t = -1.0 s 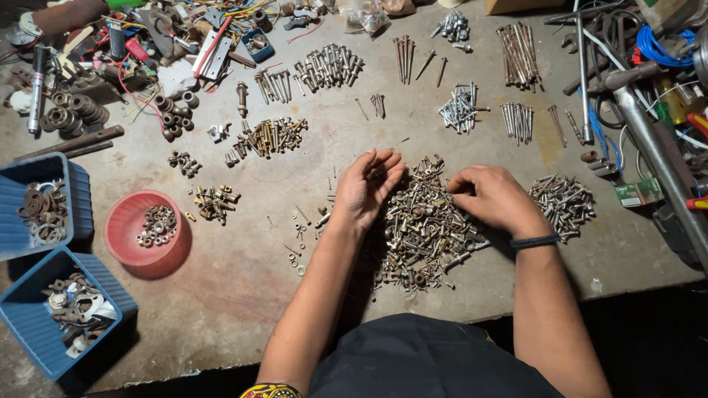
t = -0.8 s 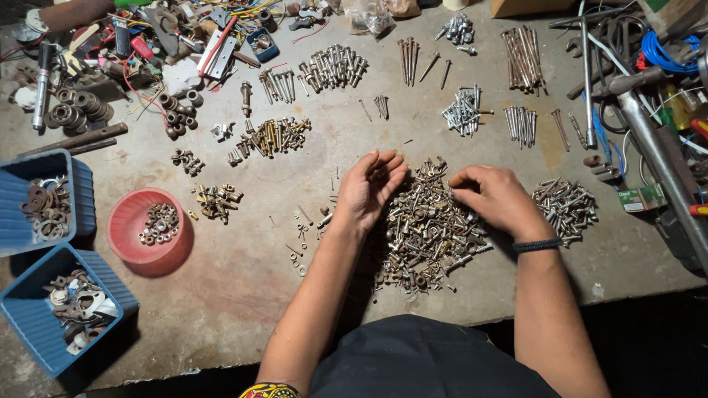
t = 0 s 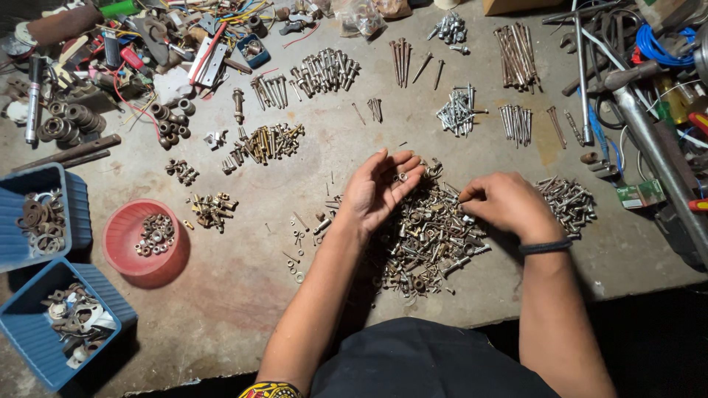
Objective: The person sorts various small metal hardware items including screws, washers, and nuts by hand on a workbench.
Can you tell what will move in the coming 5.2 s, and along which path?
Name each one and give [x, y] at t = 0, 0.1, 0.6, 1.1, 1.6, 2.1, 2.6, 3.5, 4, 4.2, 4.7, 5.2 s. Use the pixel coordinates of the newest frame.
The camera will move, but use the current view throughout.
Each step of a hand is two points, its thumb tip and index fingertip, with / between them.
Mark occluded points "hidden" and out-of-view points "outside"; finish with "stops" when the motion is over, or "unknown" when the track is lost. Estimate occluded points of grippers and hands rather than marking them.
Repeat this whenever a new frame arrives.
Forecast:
small bunch of metal nuts: [400, 177] [403, 178] [402, 179] [401, 180] [399, 180] [400, 181] [374, 171] [372, 176] [361, 173] [362, 173] [354, 173] [351, 174]
left hand: [382, 149]/[410, 155] [385, 150]/[413, 156] [387, 152]/[412, 158] [380, 152]/[409, 156] [381, 151]/[409, 156] [381, 152]/[410, 157] [352, 149]/[378, 149] [350, 154]/[377, 154] [337, 151]/[366, 150] [338, 151]/[366, 150] [331, 152]/[358, 151] [327, 154]/[354, 153]
right hand: [465, 204]/[463, 193] [466, 207]/[466, 196] [458, 205]/[454, 191] [456, 206]/[456, 194] [461, 207]/[464, 199] [445, 178]/[445, 171] [420, 219]/[416, 204] [444, 207]/[438, 191] [427, 198]/[423, 192] [411, 199]/[406, 187] [423, 193]/[418, 183] [420, 195]/[417, 186]

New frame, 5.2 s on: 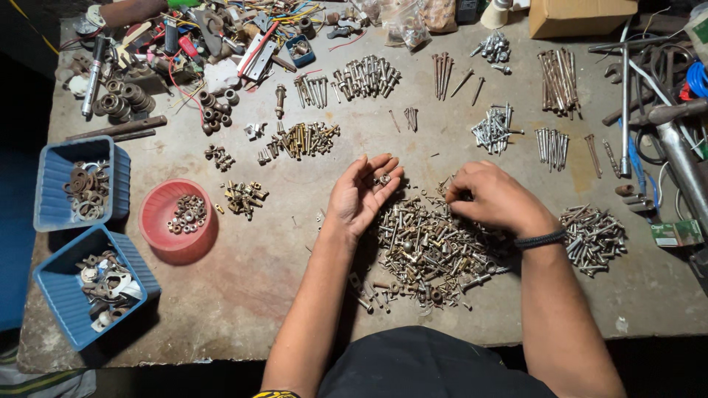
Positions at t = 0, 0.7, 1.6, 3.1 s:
small bunch of metal nuts: [383, 179] [383, 181] [382, 179] [409, 188]
left hand: [362, 158]/[388, 158] [361, 158]/[388, 158] [361, 159]/[387, 158] [386, 168]/[410, 166]
right hand: [451, 206]/[449, 197] [413, 215]/[411, 197] [446, 198]/[441, 188] [466, 202]/[458, 191]

